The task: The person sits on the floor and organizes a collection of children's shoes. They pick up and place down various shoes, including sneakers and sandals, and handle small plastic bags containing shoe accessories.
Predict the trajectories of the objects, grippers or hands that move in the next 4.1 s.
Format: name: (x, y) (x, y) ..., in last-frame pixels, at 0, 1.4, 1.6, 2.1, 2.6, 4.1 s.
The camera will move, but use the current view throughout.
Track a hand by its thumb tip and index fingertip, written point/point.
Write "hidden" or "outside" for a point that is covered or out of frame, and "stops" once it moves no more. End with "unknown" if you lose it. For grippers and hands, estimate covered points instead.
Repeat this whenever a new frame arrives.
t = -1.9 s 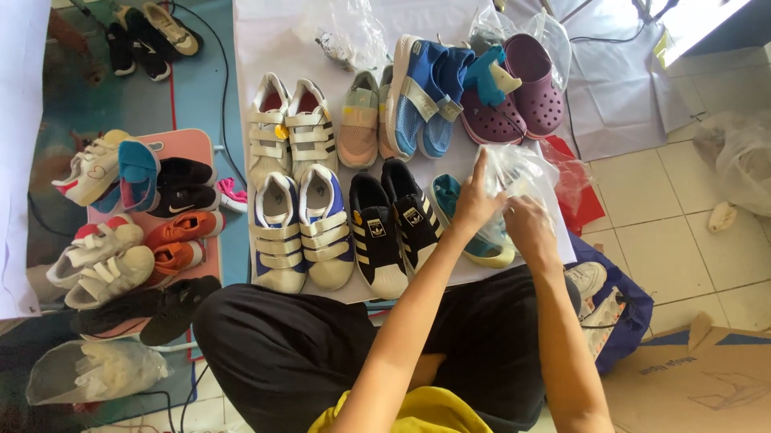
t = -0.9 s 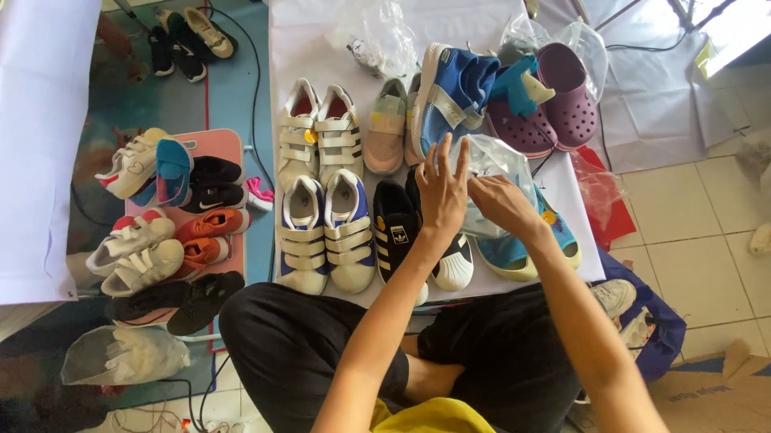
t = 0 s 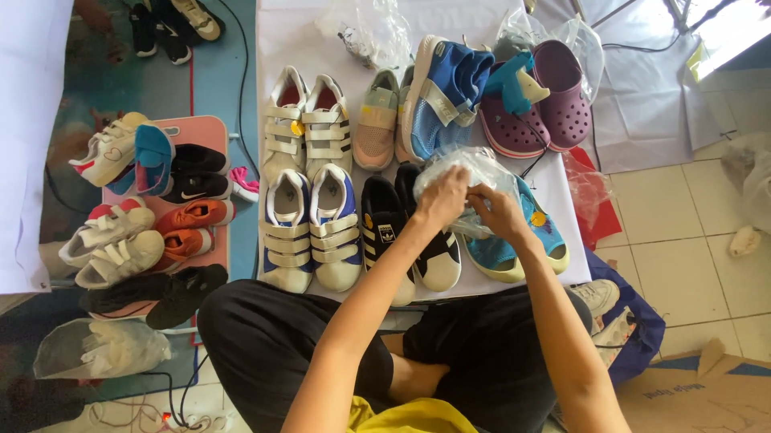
clear plastic bag of tags: (467, 186) (471, 184) (481, 183) (484, 190) (489, 198) (489, 198)
round yellow-and-white tag with black string: hidden (481, 218) (458, 248) (382, 257) (365, 276) (404, 283)
left hand: (462, 184)/(467, 174) (476, 234)/(486, 222) (452, 254)/(460, 249) (394, 260)/(382, 248) (379, 278)/(370, 271) (415, 300)/(413, 292)
right hand: (466, 200)/(467, 197) (513, 173)/(501, 171) (516, 188)/(504, 184) (499, 228)/(492, 222) (461, 273)/(456, 255) (420, 282)/(401, 265)

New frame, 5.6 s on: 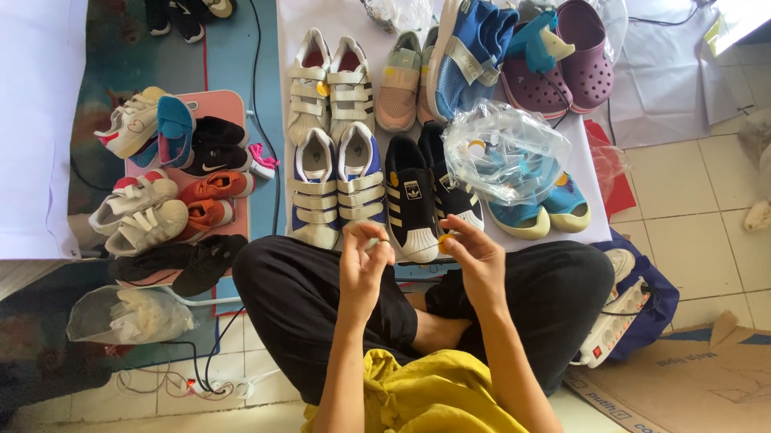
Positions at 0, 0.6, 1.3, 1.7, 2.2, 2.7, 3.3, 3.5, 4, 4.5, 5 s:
round yellow-and-white tag with black string: (407, 241) (419, 261) (424, 267) (424, 259) (415, 255) (425, 261) (421, 265) (414, 261) stops
left hand: (386, 241)/(378, 231) (418, 262)/(410, 249) (423, 273)/(415, 256) (420, 265)/(413, 250) (403, 254)/(398, 246) (420, 260)/(420, 255) (414, 256)/(412, 250) (406, 254)/(401, 247) (398, 251)/(392, 245) (393, 252)/(387, 246) (401, 258)/(394, 250)
right hand: (445, 241)/(450, 216) (426, 278)/(417, 276) (432, 295)/(429, 296) (436, 282)/(427, 256) (454, 253)/(451, 244) (436, 270)/(431, 256) (432, 273)/(429, 264) (441, 267)/(437, 257) (445, 264)/(444, 253) (477, 249)/(480, 239) (492, 239)/(484, 227)

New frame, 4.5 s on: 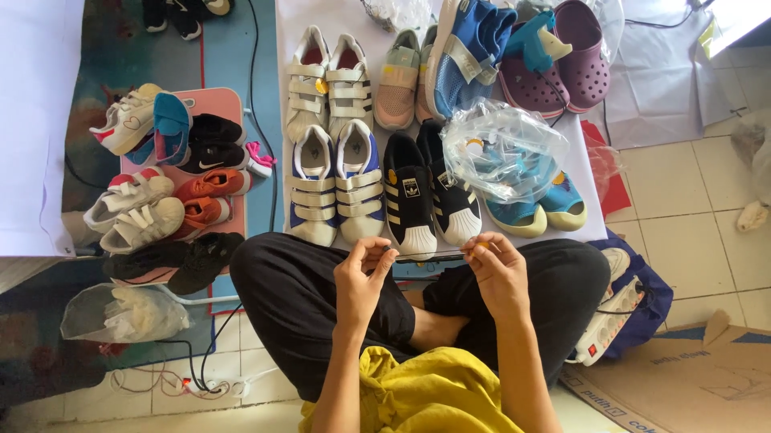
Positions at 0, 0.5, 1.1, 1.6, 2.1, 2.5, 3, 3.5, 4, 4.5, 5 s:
round yellow-and-white tag with black string: (419, 257) (421, 256) (424, 246) (423, 245) (422, 246) (422, 259) (427, 277) (430, 280) (434, 280) (429, 276) (420, 285)
left hand: (394, 249)/(388, 244) (402, 255)/(396, 247) (389, 250)/(383, 244) (383, 248)/(383, 244) (371, 245)/(372, 241) (393, 250)/(390, 243) (433, 283)/(416, 261) (451, 317)/(448, 260) (430, 282)/(444, 281) (412, 274)/(432, 273) (435, 289)/(437, 282)
right hand: (478, 247)/(481, 237) (493, 238)/(485, 225) (524, 225)/(523, 212) (534, 229)/(536, 226) (536, 235)/(535, 234) (506, 241)/(516, 237) (433, 275)/(426, 269) (441, 275)/(436, 268) (482, 260)/(477, 257) (488, 258)/(483, 255) (493, 250)/(489, 245)

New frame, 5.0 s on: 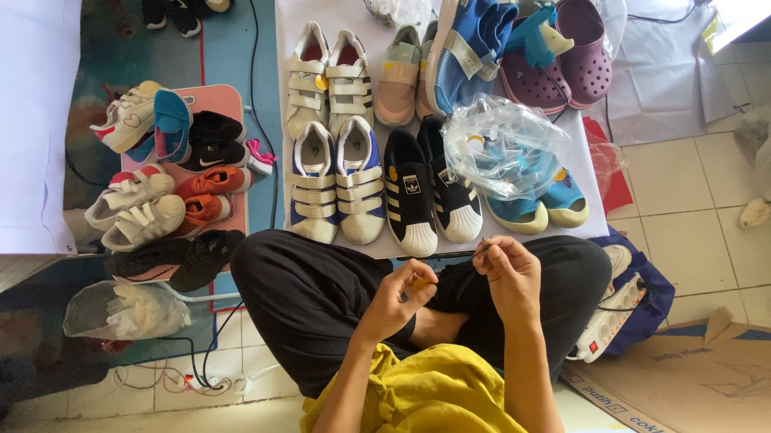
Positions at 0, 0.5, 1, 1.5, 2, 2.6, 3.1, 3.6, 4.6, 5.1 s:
left hand: (435, 288)/(437, 281) (440, 284)/(448, 280) (429, 275)/(433, 273) (440, 282)/(436, 282) (431, 277)/(429, 279) (430, 279)/(428, 282) (421, 280)/(420, 279) (415, 282)/(418, 277) (413, 281)/(411, 275) (409, 278)/(399, 262)
right hand: (493, 248)/(490, 243) (493, 245)/(489, 241) (489, 241)/(485, 239) (467, 241)/(465, 238) (430, 275)/(416, 258) (432, 279)/(429, 275) (446, 279)/(450, 292) (470, 269)/(468, 279) (471, 263)/(473, 278) (472, 262)/(474, 277)

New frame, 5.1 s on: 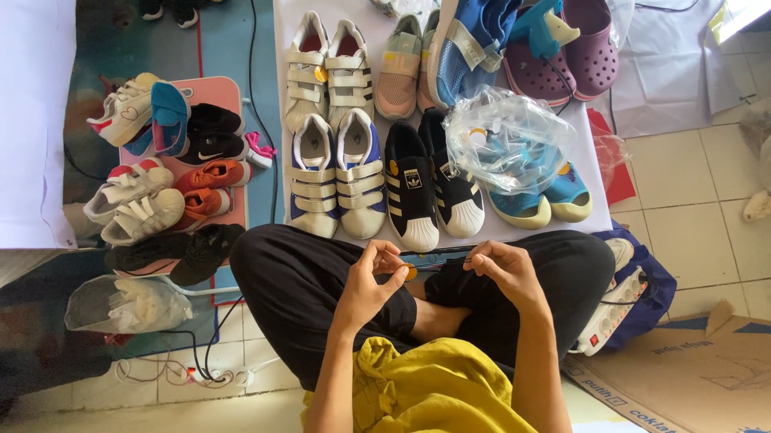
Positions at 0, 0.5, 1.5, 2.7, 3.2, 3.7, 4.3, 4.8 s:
left hand: (408, 271)/(398, 256) (413, 271)/(413, 266) (408, 273)/(412, 268) (415, 260)/(415, 258) (411, 259)/(409, 259) (416, 269)/(413, 268) stops
right hand: (471, 256)/(473, 271) (475, 252)/(476, 272) (482, 249)/(471, 259) (482, 249)/(475, 241) (441, 260)/(435, 254) (418, 283)/(412, 259) (428, 285)/(423, 286) (438, 274)/(433, 293)

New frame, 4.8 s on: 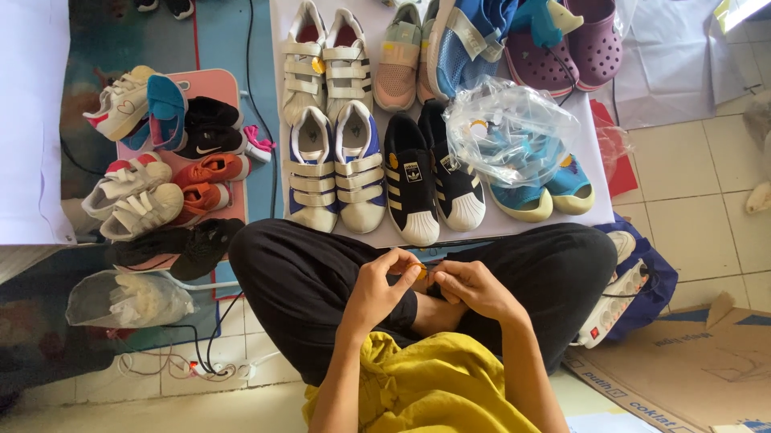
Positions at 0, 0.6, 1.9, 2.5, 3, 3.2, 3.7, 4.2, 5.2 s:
round yellow-and-white tag with black string: (422, 273) (424, 274) (430, 274) (429, 271) (433, 268) (437, 282) (433, 274) (423, 265) (416, 266)
left hand: (421, 267)/(419, 266) (422, 271)/(419, 271) (428, 274)/(425, 271) (427, 272)/(424, 270) (431, 269)/(430, 272) (438, 280)/(436, 282) (433, 273)/(432, 274) (424, 266)/(422, 264) (426, 268)/(417, 267)
right hand: (439, 272)/(434, 291) (439, 260)/(422, 260) (472, 245)/(462, 214) (469, 252)/(465, 231) (477, 254)/(479, 234) (487, 251)/(487, 231) (495, 259)/(486, 232) (426, 269)/(424, 264) (428, 269)/(429, 266)

